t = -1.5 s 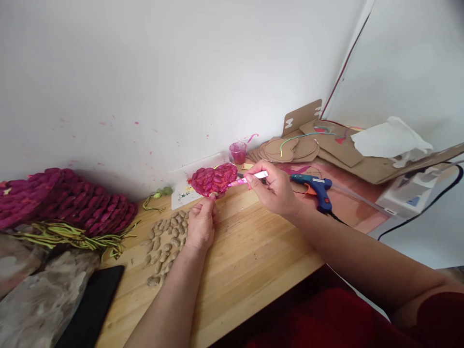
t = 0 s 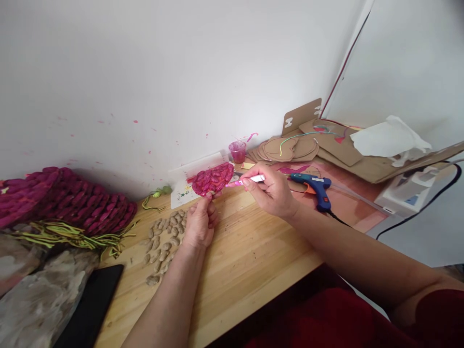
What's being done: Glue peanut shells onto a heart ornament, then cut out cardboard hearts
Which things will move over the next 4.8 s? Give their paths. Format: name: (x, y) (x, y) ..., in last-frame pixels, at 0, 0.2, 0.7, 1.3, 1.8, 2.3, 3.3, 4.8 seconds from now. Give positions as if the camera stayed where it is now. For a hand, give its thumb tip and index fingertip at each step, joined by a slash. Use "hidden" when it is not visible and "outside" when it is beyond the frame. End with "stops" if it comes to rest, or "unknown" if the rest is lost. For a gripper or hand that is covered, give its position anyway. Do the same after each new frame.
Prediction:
magenta peanut-shell heart ornament: (212, 180) (212, 179) (212, 179) (212, 184) (217, 179) (222, 182) (224, 184) (226, 183)
left hand: (215, 191)/(219, 194) (215, 192)/(219, 195) (216, 192)/(220, 195) (223, 193)/(217, 209) (225, 196)/(226, 210) (227, 197)/(230, 212) stops

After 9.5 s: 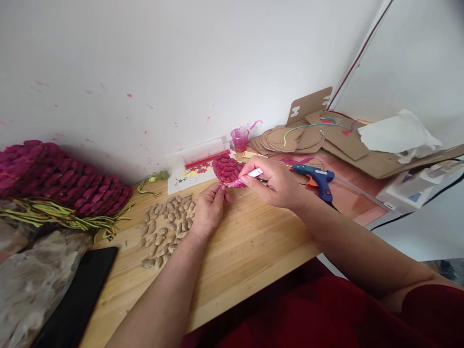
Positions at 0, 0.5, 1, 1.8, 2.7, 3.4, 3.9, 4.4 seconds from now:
white-handled paintbrush: (245, 178) (246, 177) (244, 178) (247, 122) (252, 118) (248, 170) (251, 168) (248, 172)
right hand: (244, 177)/(247, 180) (245, 177)/(246, 180) (244, 176)/(244, 178) (247, 119)/(246, 118) (253, 110)/(252, 113) (246, 166)/(250, 167) (247, 164)/(252, 167) (247, 169)/(252, 171)

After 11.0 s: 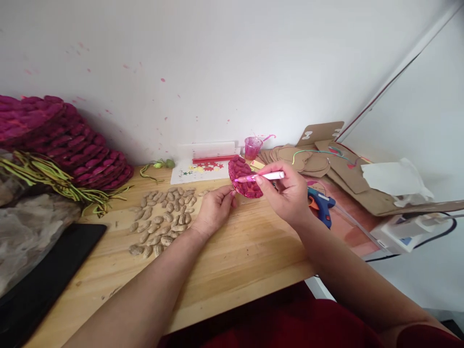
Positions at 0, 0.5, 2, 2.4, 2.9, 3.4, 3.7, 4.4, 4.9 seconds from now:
magenta peanut-shell heart ornament: (244, 178) (240, 180) (240, 182) (239, 182) (243, 181) (241, 176) (240, 175) (238, 160) (238, 163)
white-handled paintbrush: (259, 177) (248, 171) (240, 175) (246, 180) (253, 175) (279, 142) (265, 133) (260, 144) (260, 144)
left hand: (236, 192)/(236, 206) (236, 190)/(237, 204) (235, 191)/(237, 204) (234, 190)/(236, 203) (235, 189)/(235, 203) (232, 187)/(232, 201) (231, 185)/(231, 200) (225, 178)/(226, 191) (225, 179)/(224, 191)
right hand: (258, 178)/(261, 176) (244, 169)/(248, 170) (237, 173)/(240, 177) (244, 180)/(246, 183) (248, 175)/(251, 176) (277, 138)/(277, 141) (265, 132)/(263, 132) (284, 165)/(279, 168) (254, 194)/(255, 199)

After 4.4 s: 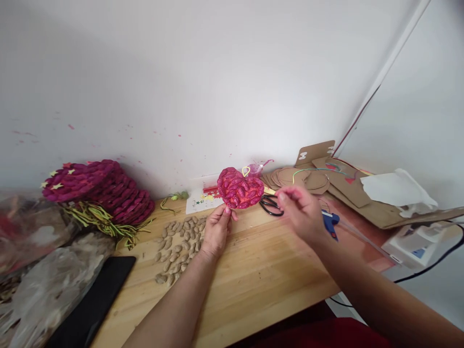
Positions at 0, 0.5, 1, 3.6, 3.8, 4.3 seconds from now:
magenta peanut-shell heart ornament: (240, 189) (241, 191) (234, 196) hidden hidden hidden
left hand: (231, 205)/(233, 217) (230, 207)/(232, 216) (227, 205)/(227, 218) (193, 305)/(213, 284) (230, 258)/(264, 248) (227, 221)/(231, 205)
right hand: (277, 191)/(275, 193) (258, 217)/(259, 221) (256, 218)/(258, 220) (256, 227)/(257, 230) stops

